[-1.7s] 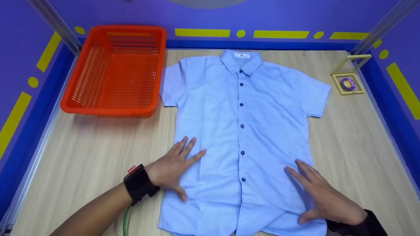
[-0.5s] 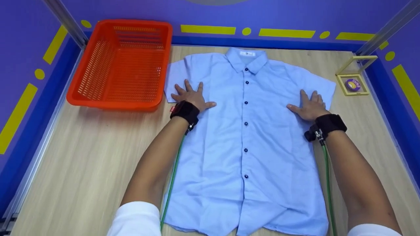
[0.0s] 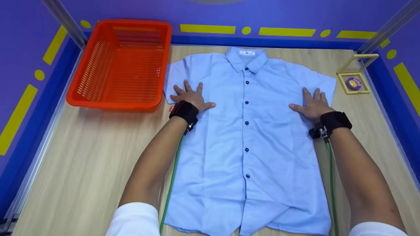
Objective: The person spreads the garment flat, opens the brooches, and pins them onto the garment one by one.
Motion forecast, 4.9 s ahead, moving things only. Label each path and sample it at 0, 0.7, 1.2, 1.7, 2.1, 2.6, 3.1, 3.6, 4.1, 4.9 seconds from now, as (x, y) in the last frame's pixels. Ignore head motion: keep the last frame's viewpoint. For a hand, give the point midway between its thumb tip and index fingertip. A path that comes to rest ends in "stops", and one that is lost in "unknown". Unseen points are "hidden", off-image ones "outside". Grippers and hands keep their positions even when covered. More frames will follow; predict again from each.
round purple pin badge with white back: (354, 83) hidden hidden (354, 82) (349, 79) (319, 78) (276, 77) (269, 84) (269, 86) (270, 88)
left hand: (210, 96) (235, 103) unknown
right hand: (299, 99) (345, 80) (351, 85) (353, 83) (351, 79) (322, 79) (279, 78) (272, 85) (272, 89) (272, 91)

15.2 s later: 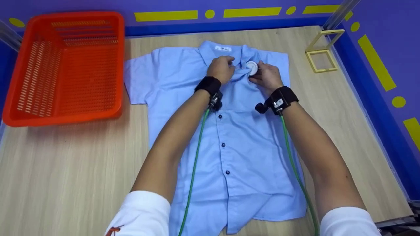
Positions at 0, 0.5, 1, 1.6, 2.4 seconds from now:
left hand: (236, 64) (184, 66) (180, 69) (184, 73) (185, 90)
right hand: (258, 68) (265, 72) (274, 71) (271, 69) (260, 80)

